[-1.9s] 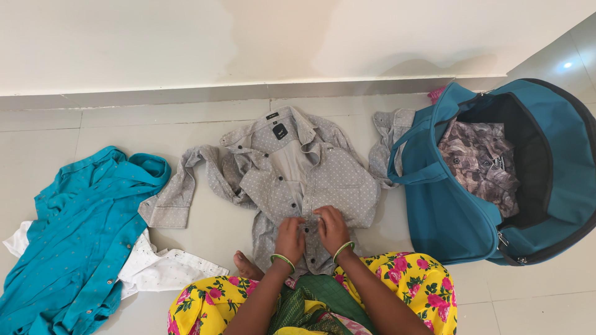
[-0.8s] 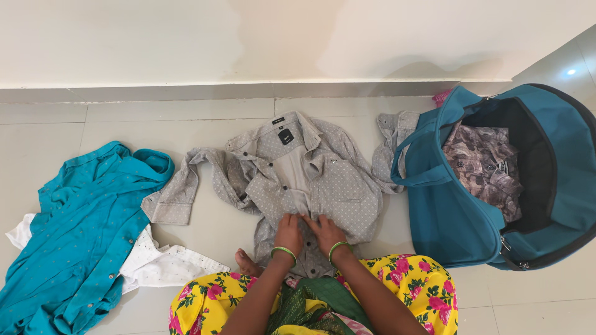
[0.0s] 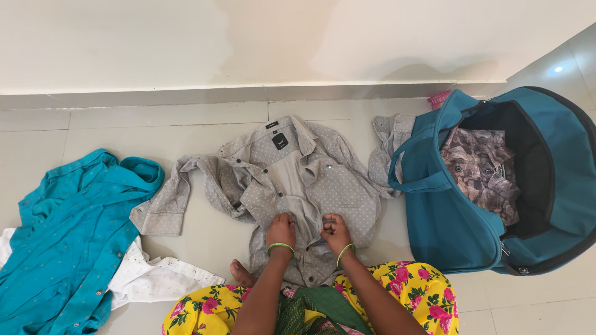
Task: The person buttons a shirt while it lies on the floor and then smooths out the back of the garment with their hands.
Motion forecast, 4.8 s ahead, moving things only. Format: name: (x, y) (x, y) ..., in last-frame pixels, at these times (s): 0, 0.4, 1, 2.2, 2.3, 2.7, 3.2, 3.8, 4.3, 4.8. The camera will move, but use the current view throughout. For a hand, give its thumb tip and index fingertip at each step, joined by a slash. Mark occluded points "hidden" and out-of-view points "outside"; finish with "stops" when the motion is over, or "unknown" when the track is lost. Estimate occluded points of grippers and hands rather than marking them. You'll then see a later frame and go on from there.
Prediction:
left hand: (292, 224)/(289, 222) (294, 225)/(291, 222) (304, 229)/(303, 226) (304, 231)/(303, 227) (304, 231)/(303, 228) (304, 230)/(302, 228) (304, 230)/(302, 227) (305, 230)/(304, 228) (305, 231)/(305, 229) (307, 230)/(300, 225)
right hand: (320, 230)/(325, 218) (318, 229)/(318, 226) (314, 232)/(313, 228) (313, 233)/(312, 228) (313, 233)/(312, 228) (313, 233)/(311, 228) (314, 231)/(311, 229) (311, 232)/(312, 230) (311, 234)/(313, 230) (309, 238)/(311, 233)

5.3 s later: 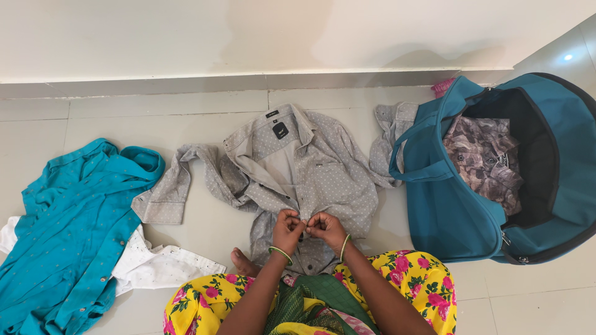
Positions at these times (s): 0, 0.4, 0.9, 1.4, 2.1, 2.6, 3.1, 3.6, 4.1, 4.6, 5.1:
left hand: (304, 222)/(296, 215) (304, 222)/(296, 215) (304, 222)/(295, 216) (303, 222)/(295, 216) (304, 226)/(295, 215) (295, 215)/(289, 209) (306, 237)/(302, 219) (308, 239)/(299, 229) (291, 224)/(289, 212) (296, 217)/(294, 214) (292, 215)/(289, 214)
right hand: (308, 230)/(311, 225) (308, 232)/(311, 226) (307, 232)/(312, 227) (307, 231)/(312, 225) (310, 224)/(312, 223) (321, 214)/(324, 211) (314, 222)/(309, 216) (314, 230)/(306, 218) (308, 225)/(310, 220) (316, 221)/(321, 218) (319, 219)/(326, 207)

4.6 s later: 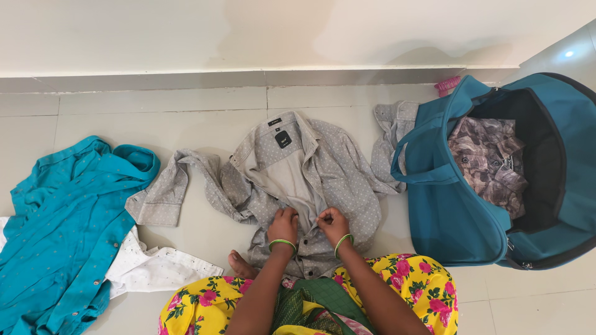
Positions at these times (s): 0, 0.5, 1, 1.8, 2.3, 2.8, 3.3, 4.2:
left hand: (296, 217)/(294, 214) (292, 216)/(289, 214) (298, 219)/(296, 216) (305, 222)/(304, 219) stops
right hand: (316, 220)/(321, 218) (319, 219)/(326, 206) (314, 223)/(319, 209) (311, 225)/(314, 215) (310, 226)/(313, 215) (313, 224)/(314, 218) (308, 225)/(313, 222) (307, 228)/(312, 223)

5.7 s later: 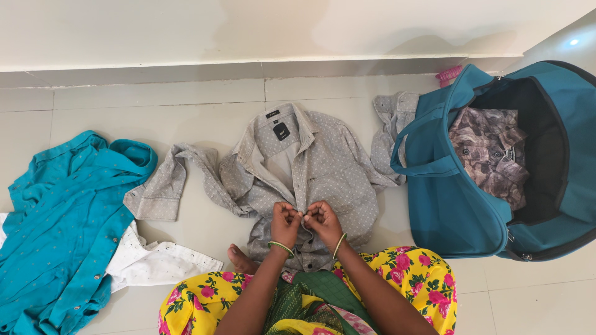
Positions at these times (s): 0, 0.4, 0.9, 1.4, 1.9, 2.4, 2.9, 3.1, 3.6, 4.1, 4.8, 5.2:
grey dotted button-up shirt: (304, 186) (303, 186) (304, 186) (304, 187) (303, 188) (304, 186) (306, 192) (306, 198) (299, 207) (299, 211) (299, 218) (297, 211)
left hand: (301, 213)/(290, 208) (301, 217)/(290, 211) (299, 221)/(290, 209) (295, 219)/(292, 215) (296, 216)/(288, 221) (274, 198)/(270, 192) (285, 220)/(278, 195) (286, 230)/(279, 200) (282, 241)/(275, 227) (282, 249)/(278, 241) (279, 249)/(277, 243) (283, 231)/(279, 223)
right hand: (307, 217)/(310, 209) (308, 219)/(310, 212) (308, 222)/(306, 215) (308, 224)/(303, 217) (311, 225)/(303, 215) (303, 210)/(292, 196) (311, 227)/(298, 209) (312, 236)/(298, 218) (318, 251)/(299, 234) (312, 256)/(296, 240) (311, 260)/(298, 239) (305, 248)/(294, 220)

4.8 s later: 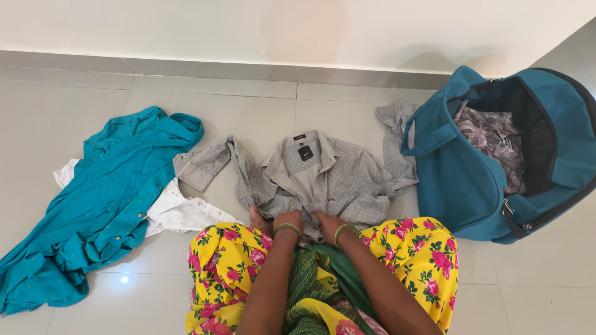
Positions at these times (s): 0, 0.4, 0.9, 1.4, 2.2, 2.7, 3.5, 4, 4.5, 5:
left hand: (297, 220)/(295, 217) (301, 209)/(298, 203) (307, 206)/(301, 205) (301, 203)/(294, 200) (308, 204)/(303, 198) (312, 201)/(305, 196) (314, 200)/(314, 193) stops
right hand: (324, 228)/(315, 210) (320, 218)/(313, 193) (316, 215)/(315, 195) (317, 206)/(312, 193) (315, 204)/(320, 196) (325, 199)/(328, 194) (321, 201)/(322, 198) stops

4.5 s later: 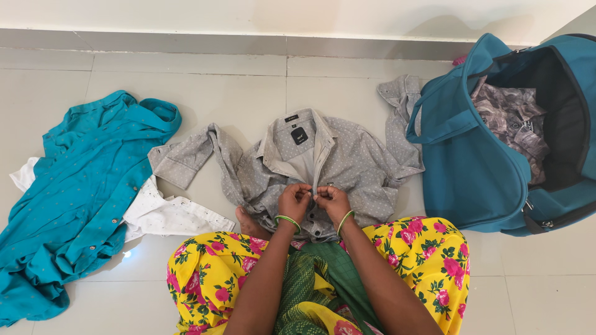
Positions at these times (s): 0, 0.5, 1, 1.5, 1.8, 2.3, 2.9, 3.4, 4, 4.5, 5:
left hand: (309, 194)/(308, 188) (309, 194)/(308, 188) (309, 195)/(308, 188) (309, 195)/(309, 189) (309, 195)/(309, 189) (310, 196)/(310, 190) (312, 193)/(310, 193) (311, 193)/(309, 193) (310, 192)/(307, 192) (310, 193)/(305, 192) (304, 192)/(293, 187)

